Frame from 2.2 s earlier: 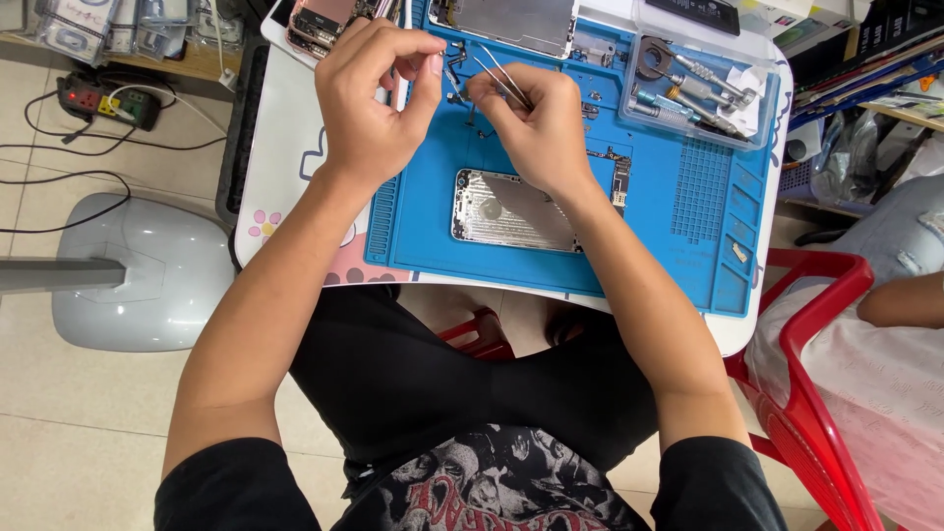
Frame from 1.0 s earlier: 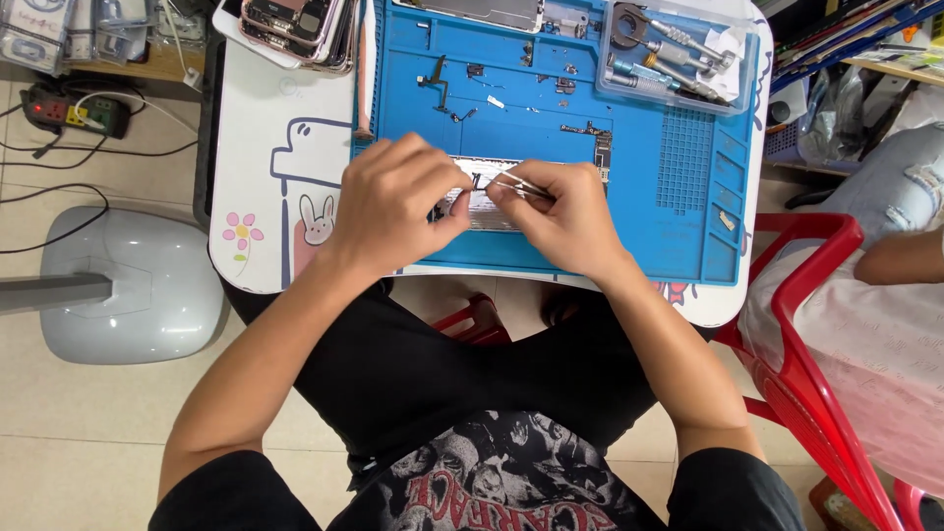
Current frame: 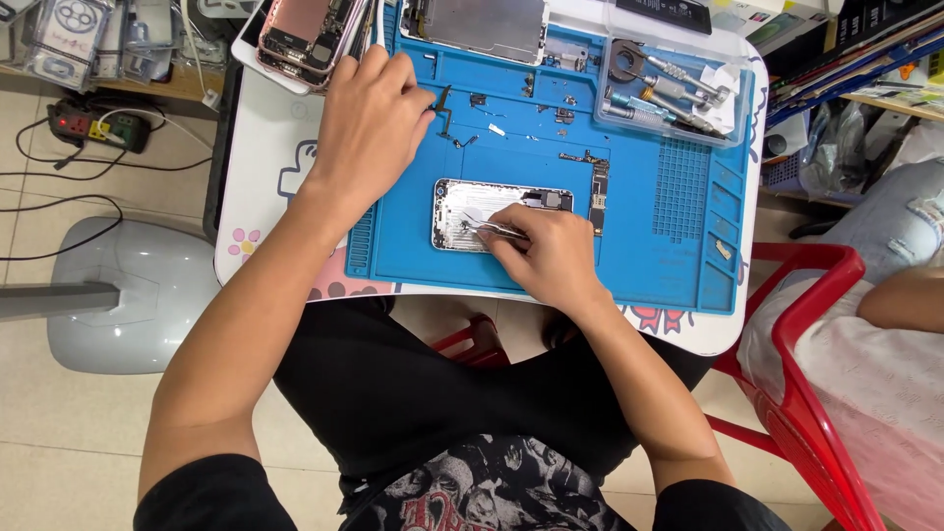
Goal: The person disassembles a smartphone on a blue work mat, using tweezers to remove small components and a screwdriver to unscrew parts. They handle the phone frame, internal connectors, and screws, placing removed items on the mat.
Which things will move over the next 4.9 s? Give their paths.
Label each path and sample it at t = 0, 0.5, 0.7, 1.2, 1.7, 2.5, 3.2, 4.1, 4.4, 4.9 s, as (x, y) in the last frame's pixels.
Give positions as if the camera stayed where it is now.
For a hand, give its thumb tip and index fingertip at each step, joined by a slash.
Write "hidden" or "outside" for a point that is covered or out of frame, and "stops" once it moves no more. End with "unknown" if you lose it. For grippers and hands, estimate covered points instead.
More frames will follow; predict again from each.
curved metal tweezers: (503, 230) (503, 234) (503, 235) (503, 233) (522, 215) (511, 240) (514, 246) (522, 237) (508, 244) (501, 252)
small thin flex cable with metal bracket: (468, 224) (468, 228) (469, 226) (468, 226) (465, 219) (461, 221) (465, 221) (459, 223) (458, 223) (457, 243)
black branched flex cable: (441, 108) (402, 63) (407, 74) (416, 95) stops
left hand: (434, 110)/(425, 99) (396, 51)/(387, 67) (363, 62)/(387, 96) (435, 193)/(430, 197) (453, 250)/(448, 237) (451, 241)/(449, 225) (450, 241)/(449, 225) (443, 239)/(445, 228) (449, 246)/(449, 231) (445, 256)/(447, 236)
right hand: (487, 231)/(490, 228) (487, 236)/(490, 231) (489, 238)/(490, 231) (494, 233)/(492, 230) (505, 221)/(503, 207) (518, 238)/(511, 233) (516, 241)/(508, 241) (513, 229)/(501, 229) (508, 241)/(502, 239) (503, 247)/(498, 249)

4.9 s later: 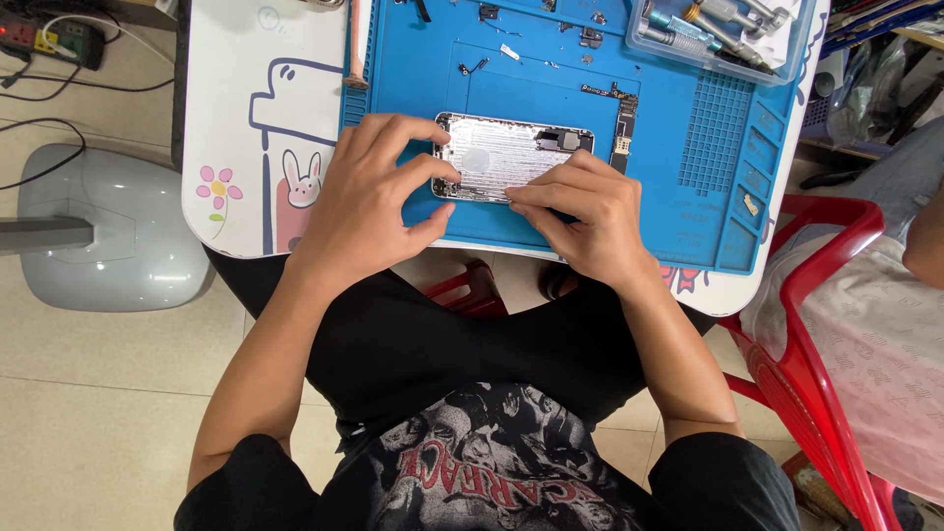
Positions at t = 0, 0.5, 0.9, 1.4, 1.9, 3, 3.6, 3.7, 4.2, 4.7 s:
curved metal tweezers: (513, 202) (504, 202) (498, 201) (513, 199) (508, 200) (478, 196) (482, 182) (476, 175) (480, 175) (494, 189)
right hand: (516, 196)/(510, 199) (513, 195)/(508, 204) (515, 199)/(511, 208) (525, 194)/(519, 197) (517, 198)/(514, 201) (498, 202)/(486, 195) (497, 190)/(480, 202) (497, 184)/(477, 193) (500, 186)/(468, 204) (489, 201)/(472, 201)

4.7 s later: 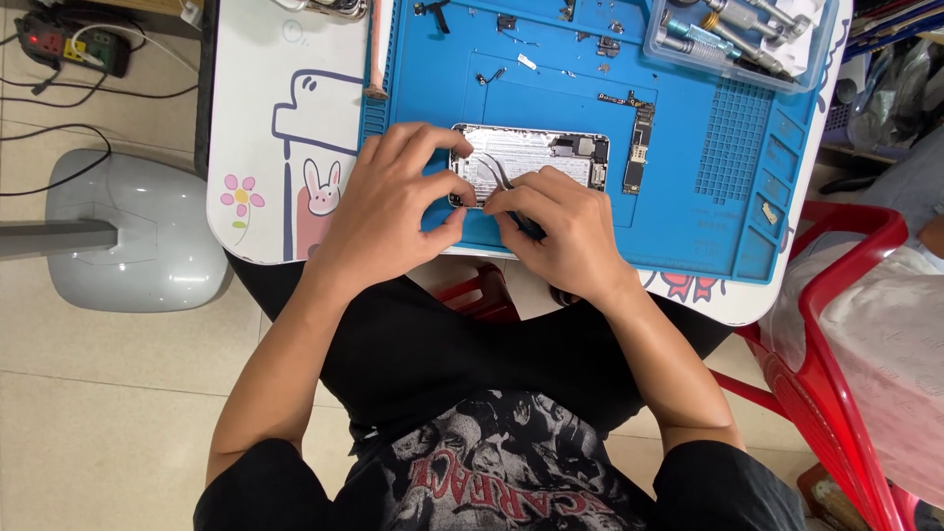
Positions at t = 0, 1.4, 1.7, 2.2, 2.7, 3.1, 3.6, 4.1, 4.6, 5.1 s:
curved metal tweezers: (510, 198) (514, 193) (517, 187) (507, 195) (505, 197) (526, 192) (522, 198) (523, 192) (513, 218) (518, 222)
left hand: (458, 213)/(460, 205) (450, 206)/(455, 201) (450, 206)/(456, 205) (449, 200)/(453, 203) (451, 207)/(453, 205) (448, 207)/(455, 204) (453, 201)/(455, 204) (469, 211)/(476, 133) (473, 208)/(494, 132) (483, 215)/(503, 173)
right hand: (506, 209)/(488, 210) (506, 208)/(504, 216) (510, 212)/(506, 210) (515, 215)/(502, 224) (516, 213)/(502, 226) (519, 210)/(508, 221) (517, 209)/(506, 216) (520, 205)/(511, 214) (526, 227)/(514, 241) (525, 235)/(516, 245)

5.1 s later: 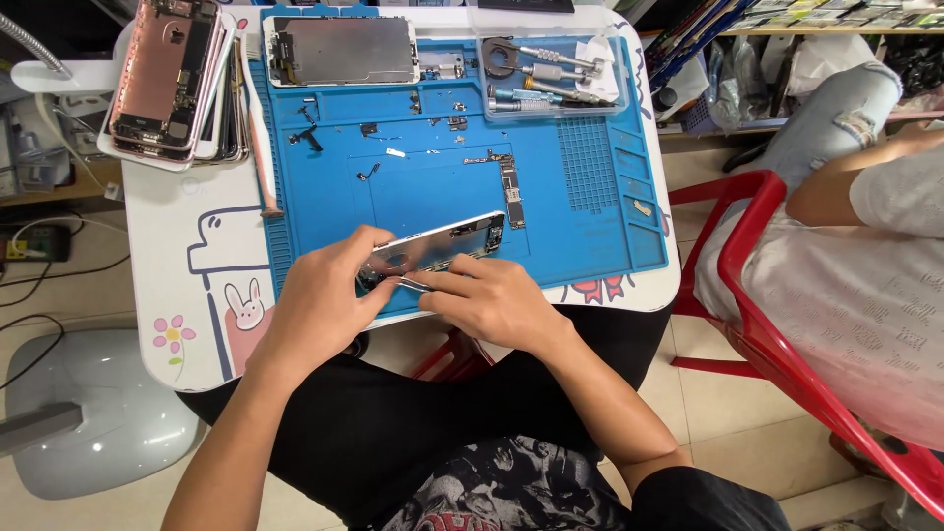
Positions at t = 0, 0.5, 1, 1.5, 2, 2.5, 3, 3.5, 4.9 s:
curved metal tweezers: (419, 286) (415, 283) (484, 242) (477, 279) (441, 260) (443, 259) (440, 260) (440, 258) (445, 254)
silver phone back housing: (431, 251) (429, 248) (421, 205) stops
left hand: (391, 289)/(394, 250) (389, 282)/(391, 246) (368, 235)/(371, 202) (370, 239)/(376, 211) (369, 238)/(376, 211) (372, 238)/(378, 212) (373, 238)/(377, 214) (378, 239)/(376, 208) (379, 235)/(376, 205)
right hand: (428, 295)/(425, 306) (433, 293)/(426, 305) (473, 254)/(459, 268) (465, 278)/(462, 279) (416, 248)/(412, 251) (420, 250)/(423, 256) (416, 249)/(417, 255) (415, 248)/(420, 255) (421, 241)/(426, 251)

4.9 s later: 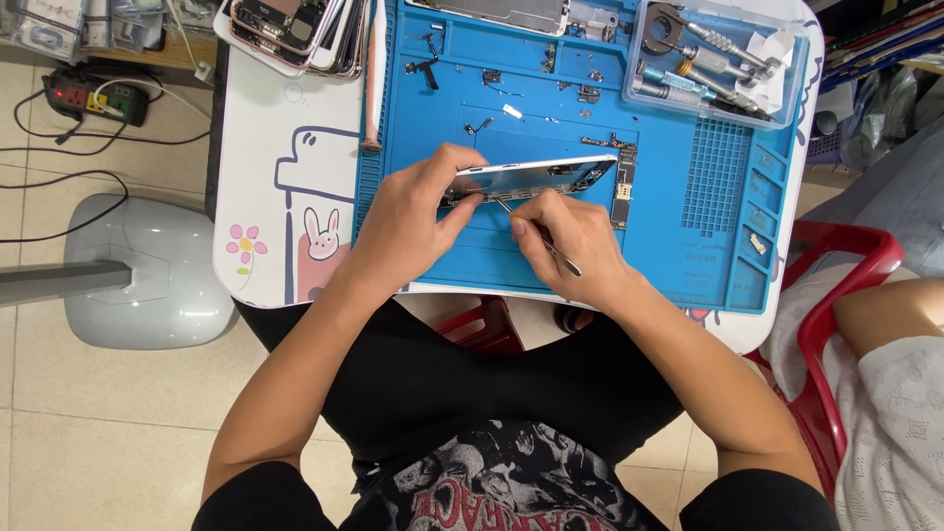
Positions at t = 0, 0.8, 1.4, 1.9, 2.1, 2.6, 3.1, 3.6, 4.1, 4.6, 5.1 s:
curved metal tweezers: (538, 236) (536, 237) (535, 237) (544, 236) (542, 236) (537, 237) (539, 236) (539, 236) (544, 238) (750, 258) (764, 211)
right hand: (518, 215)/(518, 227) (513, 218)/(512, 227) (511, 216)/(513, 226) (517, 212)/(514, 221) (514, 214)/(510, 220) (511, 217)/(508, 223) (514, 219)/(517, 227) (516, 220)/(516, 228) (518, 221)/(520, 227) (716, 246)/(726, 230) (742, 192)/(743, 197)

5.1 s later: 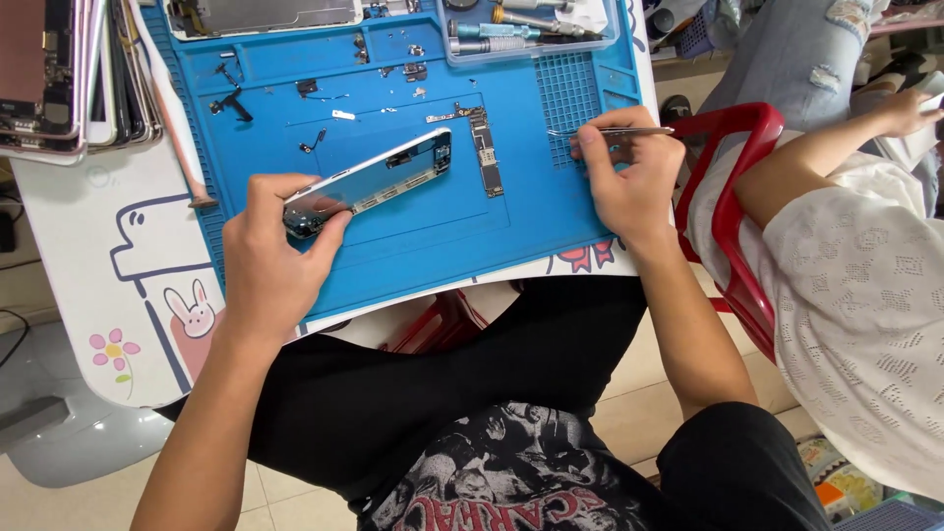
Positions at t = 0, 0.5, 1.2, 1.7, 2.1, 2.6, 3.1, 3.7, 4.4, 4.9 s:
curved metal tweezers: (617, 133) (614, 135) (609, 134) (601, 172) (421, 215) stops
right hand: (590, 121)/(594, 125) (589, 124)/(586, 129) (588, 123)/(586, 128) (557, 163)/(566, 163) (395, 209)/(393, 213) (386, 220)/(394, 218) stops

